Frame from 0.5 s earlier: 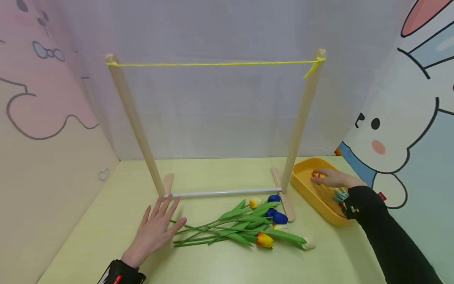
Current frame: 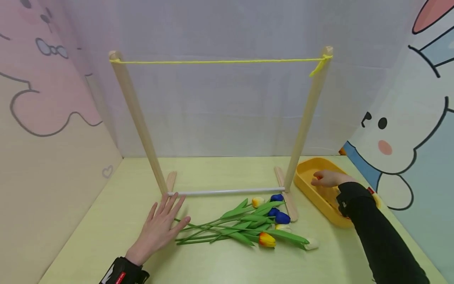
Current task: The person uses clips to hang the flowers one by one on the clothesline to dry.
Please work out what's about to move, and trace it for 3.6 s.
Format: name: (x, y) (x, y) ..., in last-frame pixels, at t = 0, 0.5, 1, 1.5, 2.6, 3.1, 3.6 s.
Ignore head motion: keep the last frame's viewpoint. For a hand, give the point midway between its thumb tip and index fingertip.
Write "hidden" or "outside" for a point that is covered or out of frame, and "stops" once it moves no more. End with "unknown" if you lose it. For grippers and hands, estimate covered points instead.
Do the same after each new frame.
red clothespin: (319, 178) (329, 195) (334, 198) (323, 184) (314, 203) (315, 198) (305, 193)
white tulip: (261, 231) (261, 231) (261, 231) (261, 231) (261, 231) (260, 229) (253, 225)
left hand: (187, 207) (192, 210) (196, 215) (195, 228) (232, 229) (229, 229) (223, 219)
right hand: (313, 180) (321, 192) (327, 194) (315, 177) (302, 189) (313, 189) (304, 187)

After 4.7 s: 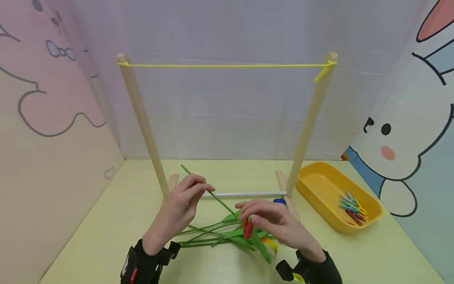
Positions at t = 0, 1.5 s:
red clothespin: (248, 227) (228, 205)
white tulip: (231, 211) (225, 185)
left hand: (208, 192) (226, 185)
right hand: (247, 218) (226, 200)

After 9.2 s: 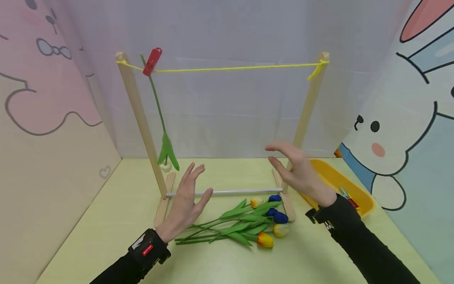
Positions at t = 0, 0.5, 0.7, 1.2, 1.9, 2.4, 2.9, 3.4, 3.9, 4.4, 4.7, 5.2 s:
light blue clothespin: hidden (342, 201) (342, 201) (342, 201) (342, 201) (340, 202) (331, 193) (324, 175) (301, 179) (280, 188) (276, 191) (281, 191)
yellow and white tulip: (217, 219) (217, 219) (217, 219) (217, 219) (217, 219) (217, 219) (217, 219) (217, 219) (217, 219) (217, 219) (218, 219) (210, 202)
left hand: (206, 179) (207, 192) (205, 194) (206, 199) (206, 201) (207, 202) (205, 204) (207, 207) (208, 220) (208, 223) (207, 224) (201, 203)
right hand: (267, 155) (317, 160) (331, 166) (342, 185) (342, 193) (337, 205) (331, 196) (321, 175) (300, 174) (279, 184) (278, 189) (284, 185)

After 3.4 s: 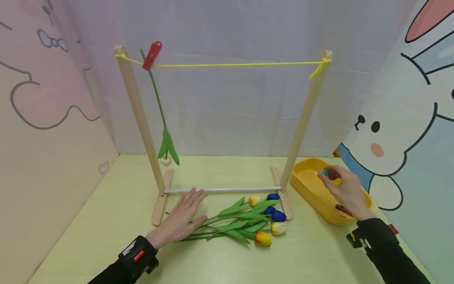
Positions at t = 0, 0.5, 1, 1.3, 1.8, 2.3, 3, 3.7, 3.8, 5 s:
light blue clothespin: (323, 174) (301, 177) (280, 186) (276, 190) (281, 189) (279, 190) (277, 190) (276, 190) (276, 190) (273, 188)
yellow and white tulip: (216, 216) (216, 216) (216, 216) (216, 217) (209, 200) (207, 181) (202, 161) (203, 145) (202, 142) (192, 128)
left hand: (206, 205) (206, 217) (206, 221) (205, 222) (200, 201) (198, 183) (201, 161) (205, 148) (204, 148) (193, 123)
right hand: (320, 174) (299, 173) (279, 183) (277, 188) (283, 184) (281, 186) (280, 186) (278, 187) (278, 187) (275, 185)

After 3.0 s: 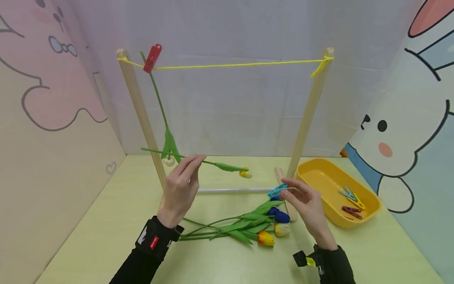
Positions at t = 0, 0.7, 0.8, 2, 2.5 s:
light blue clothespin: (277, 191) (276, 190) (276, 190) (273, 189) (262, 163)
yellow and white tulip: (201, 161) (202, 145) (201, 142) (192, 128) (190, 125)
left hand: (201, 161) (205, 148) (204, 148) (194, 124) (191, 117)
right hand: (282, 187) (280, 188) (280, 188) (277, 185) (266, 160)

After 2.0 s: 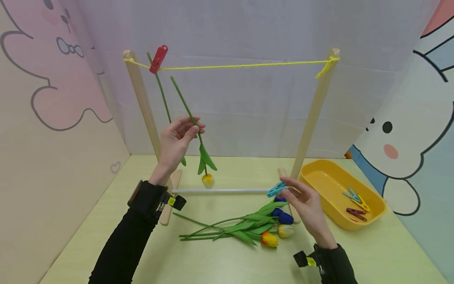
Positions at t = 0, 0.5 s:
light blue clothespin: (277, 189) (266, 164)
right hand: (281, 186) (270, 161)

